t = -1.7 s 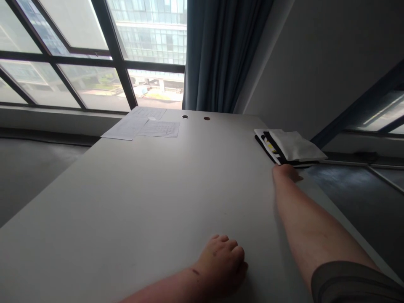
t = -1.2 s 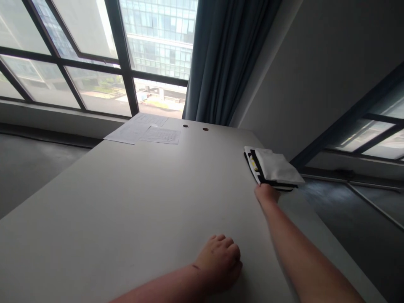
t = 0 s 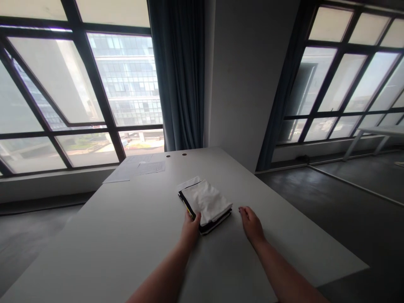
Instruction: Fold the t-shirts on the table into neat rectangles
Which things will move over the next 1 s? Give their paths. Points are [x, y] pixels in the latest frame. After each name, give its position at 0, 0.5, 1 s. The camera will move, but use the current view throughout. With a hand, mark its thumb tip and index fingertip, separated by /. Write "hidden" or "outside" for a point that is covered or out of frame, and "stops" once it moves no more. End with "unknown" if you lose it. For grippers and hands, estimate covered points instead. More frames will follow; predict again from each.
white t-shirt: [207, 201] [204, 204] [201, 207]
plain black t-shirt: [206, 227] [197, 232] [194, 234]
left hand: [199, 211]/[193, 206] [190, 217]/[187, 209] [187, 217]/[185, 209]
right hand: [239, 208]/[237, 212] [224, 213]/[218, 211] [224, 221]/[220, 223]

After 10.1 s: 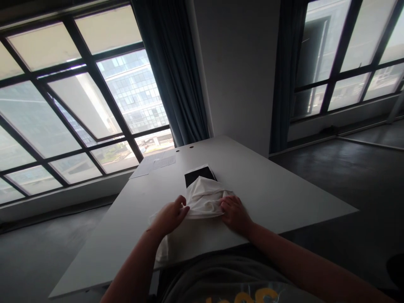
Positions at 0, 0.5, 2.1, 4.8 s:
white t-shirt: [201, 200] [200, 203] [130, 184] [130, 184]
left hand: [187, 209]/[185, 207] [187, 224]/[190, 225] [169, 196]/[167, 191] unknown
right hand: [221, 212]/[221, 213] [222, 219]/[223, 222] [218, 212]/[218, 215] [221, 213]/[217, 212]

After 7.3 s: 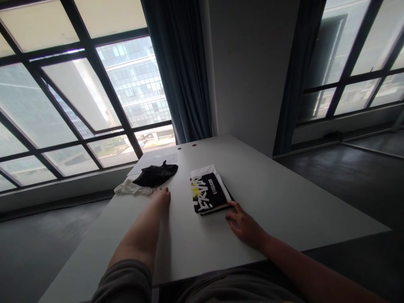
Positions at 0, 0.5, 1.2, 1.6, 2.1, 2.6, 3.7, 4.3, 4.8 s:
black t-shirt with yellow and white print: [209, 193] [207, 191] [206, 194] [207, 195] [207, 197] [200, 199] stops
right hand: [232, 222]/[227, 222] [219, 203]/[215, 190] [219, 209]/[212, 204] [222, 215]/[213, 205] [223, 211]/[216, 199] [224, 214]/[212, 209] [224, 210]/[213, 197] [227, 213]/[216, 199] [228, 212]/[218, 200]

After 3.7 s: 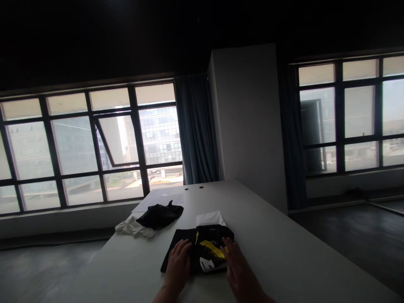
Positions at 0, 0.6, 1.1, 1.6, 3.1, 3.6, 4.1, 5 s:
black t-shirt with yellow and white print: [201, 249] [202, 249] [202, 250] [203, 254] hidden [150, 216] stops
white collared shirt: [210, 219] [210, 219] [210, 219] [210, 219] [210, 219] [210, 219] [210, 235] [209, 237]
left hand: [187, 256]/[191, 245] [192, 262]/[195, 249] [191, 261]/[194, 258] [206, 270]/[209, 275] unknown
right hand: [230, 269]/[218, 248] [234, 274]/[221, 253] [235, 273]/[223, 254] [229, 287]/[211, 268] [227, 287]/[223, 293] [233, 259]/[228, 247] [224, 256]/[217, 239] [221, 257]/[221, 261]

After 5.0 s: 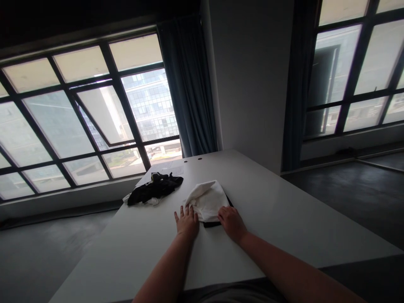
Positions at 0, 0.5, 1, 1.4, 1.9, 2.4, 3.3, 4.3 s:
white collared shirt: [208, 200] [200, 203] [201, 204] [202, 203] [202, 207] [204, 216] hidden [155, 187]
left hand: [195, 214]/[193, 206] [172, 209]/[170, 208] [157, 211]/[152, 208] [200, 212]/[198, 204] [209, 217]/[209, 217] [209, 222]/[211, 204] unknown
right hand: [219, 215]/[219, 217] [224, 209]/[224, 213] [249, 199]/[249, 202] [233, 209]/[231, 202] [231, 212]/[228, 200] [228, 217]/[230, 215] [227, 224]/[216, 216] [228, 216]/[222, 208]

